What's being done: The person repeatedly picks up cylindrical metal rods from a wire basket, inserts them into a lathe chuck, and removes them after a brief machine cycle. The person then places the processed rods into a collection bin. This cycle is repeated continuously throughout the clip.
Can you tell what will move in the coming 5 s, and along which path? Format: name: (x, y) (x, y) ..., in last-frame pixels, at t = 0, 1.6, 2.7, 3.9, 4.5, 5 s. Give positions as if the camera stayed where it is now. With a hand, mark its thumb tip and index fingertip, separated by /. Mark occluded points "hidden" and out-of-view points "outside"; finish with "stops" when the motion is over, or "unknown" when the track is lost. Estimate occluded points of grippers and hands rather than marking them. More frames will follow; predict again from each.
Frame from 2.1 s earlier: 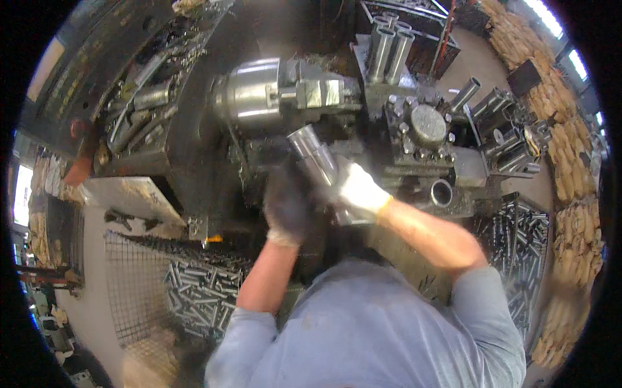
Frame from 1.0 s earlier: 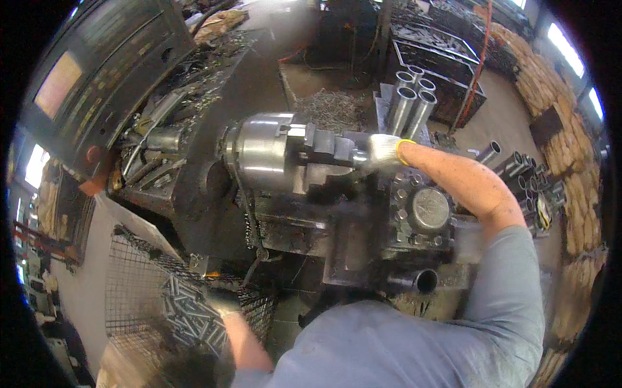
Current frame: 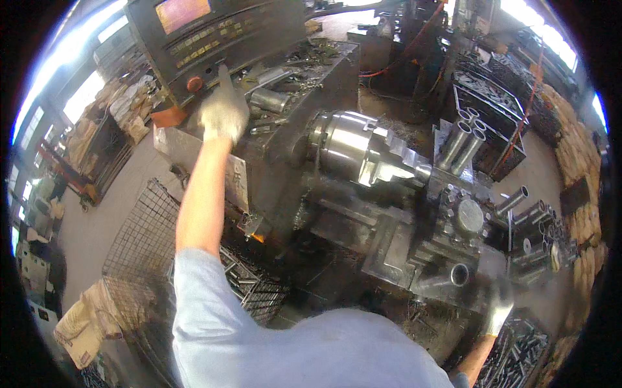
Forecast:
flared steel tube: (447, 279) outside outside stops
left hand: (238, 98)/(223, 78) outside outside unknown
right hand: (495, 283)/(500, 277) outside unknown

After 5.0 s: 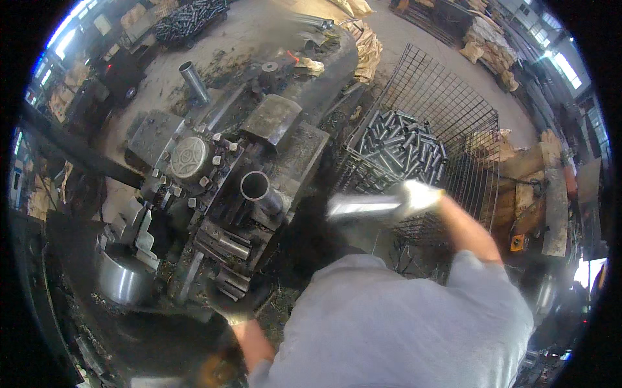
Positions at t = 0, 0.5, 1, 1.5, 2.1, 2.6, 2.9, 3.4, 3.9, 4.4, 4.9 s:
flared steel tube: (262, 193) (260, 213) (224, 306) (126, 227) (161, 191) (147, 203) (147, 203) (147, 203) hidden hidden hidden
steel half sleeve: (225, 241) (225, 241) (227, 239) (143, 211) hidden hidden hidden hidden hidden hidden hidden
steel half sleeve: (231, 282) (255, 285) hidden hidden hidden hidden hidden hidden hidden hidden hidden
left hand: (207, 279)/(215, 262) (227, 277)/(245, 261) (197, 297)/(210, 280) (182, 295)/(174, 283) (237, 379)/(232, 372) (231, 379)/(235, 375) (118, 339)/(101, 340) (85, 283)/(68, 286) (477, 327)/(469, 328) (500, 247)/(507, 240) (419, 334)/(423, 333)
right hand: (391, 222)/(389, 205) (269, 228)/(254, 210) (235, 251)/(230, 233) (164, 216)/(125, 201) (180, 185)/(177, 176) (152, 176)/(138, 166) (238, 235)/(224, 235) (273, 257)/(265, 258) (326, 362)/(323, 362) (383, 375)/(379, 374) outside

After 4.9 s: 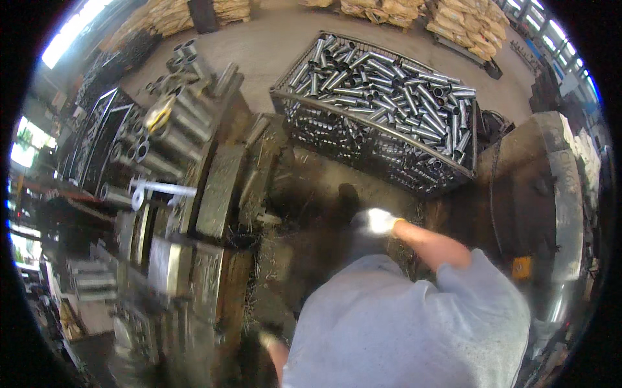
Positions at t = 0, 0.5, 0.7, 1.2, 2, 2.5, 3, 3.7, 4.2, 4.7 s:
flared steel tube: hidden hidden hidden hidden hidden hidden (114, 330) (114, 330) (119, 324) (121, 319)
flared steel tube: hidden hidden hidden hidden (326, 119) (291, 355) (172, 373) (158, 354) stops
flared steel tube: hidden hidden hidden hidden hidden (350, 95) (93, 213) (94, 249) stops
left hand: (271, 314)/(263, 312) (343, 137)/(340, 134) (349, 117)/(348, 114) (352, 116)/(350, 114) (339, 135)/(326, 140) (302, 348)/(298, 358) (185, 353)/(183, 358) (148, 374)/(134, 375) (118, 362)/(109, 366) (120, 363)/(109, 367)
right hand: (358, 231)/(354, 223) (380, 125)/(382, 127) (375, 129)/(377, 132) (393, 120)/(395, 121) (384, 131)/(390, 120) (351, 97)/(355, 87) (85, 211)/(84, 191) (86, 260)/(80, 248) (124, 313)/(124, 311) (105, 320)/(102, 312)

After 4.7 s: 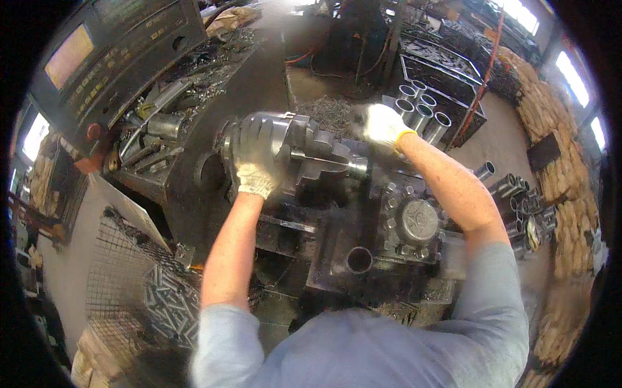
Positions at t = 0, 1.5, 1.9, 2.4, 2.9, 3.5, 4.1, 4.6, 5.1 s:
flared steel tube: (355, 166) (331, 287) (408, 289) (402, 294) stops
flared steel tube: (356, 261) (356, 261) (354, 261) (278, 263) (330, 259) (363, 166) (352, 165) (360, 168) (360, 168)
steel half sleeve: hidden (309, 289) (316, 282) (324, 274) (349, 244) hidden hidden hidden hidden
left hand: (283, 146)/(270, 121) (298, 271)/(309, 269) (342, 273)/(326, 243) (249, 235)/(280, 233) (297, 237)/(320, 230) (255, 273)/(259, 264) (182, 270)/(190, 275) (149, 226)/(137, 217) (145, 146)/(128, 126)
right hand: (350, 136)/(353, 127) (332, 320)/(331, 306) (384, 287)/(391, 276) (322, 287)/(330, 274) (312, 282)/(331, 260) (383, 184)/(379, 166) (359, 177)/(363, 167) (473, 236)/(479, 223) (453, 308)/(457, 295)

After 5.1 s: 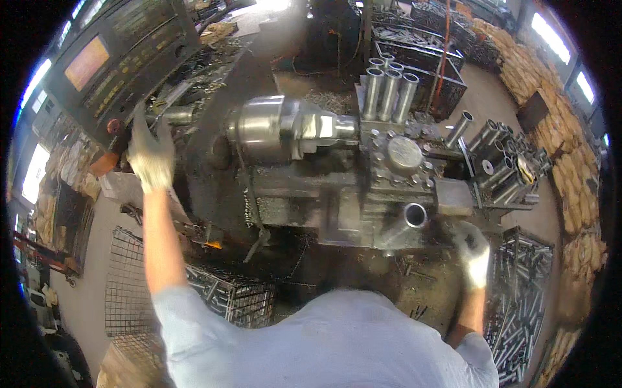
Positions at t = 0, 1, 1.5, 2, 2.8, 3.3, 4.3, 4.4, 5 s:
flared steel tube: (404, 224) (278, 382) outside outside outside stops
left hand: (164, 127)/(148, 113) outside (384, 384)/(386, 382) outside unknown
right hand: (459, 237)/(460, 224) (294, 371)/(290, 372) outside outside unknown

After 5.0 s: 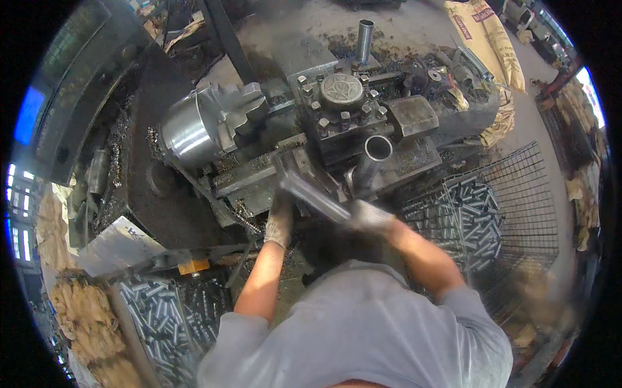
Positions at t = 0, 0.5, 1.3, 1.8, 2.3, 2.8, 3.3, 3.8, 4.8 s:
flared steel tube: (370, 163) (370, 163) (270, 200) (265, 72) (279, 93) (272, 94) (272, 94) (272, 94) hidden
steel half sleeve: hidden (313, 181) (278, 181) (274, 68) hidden hidden hidden hidden hidden
steel half sleeve: (285, 170) (276, 218) (265, 196) hidden hidden hidden hidden hidden hidden
left hand: (292, 194)/(287, 187) (261, 208)/(279, 196) (248, 187)/(266, 173) (260, 183)/(256, 178) (205, 290)/(215, 284) (199, 282)/(205, 279) (128, 122)/(109, 109) (239, 177)/(229, 170) (458, 352)/(459, 343)
right hand: (340, 230)/(342, 221) (437, 201)/(448, 180) (288, 196)/(293, 179) (299, 73)/(277, 55) (301, 105)/(294, 93) (279, 86)/(265, 70) (336, 203)/(327, 194) (331, 216)/(321, 211) outside

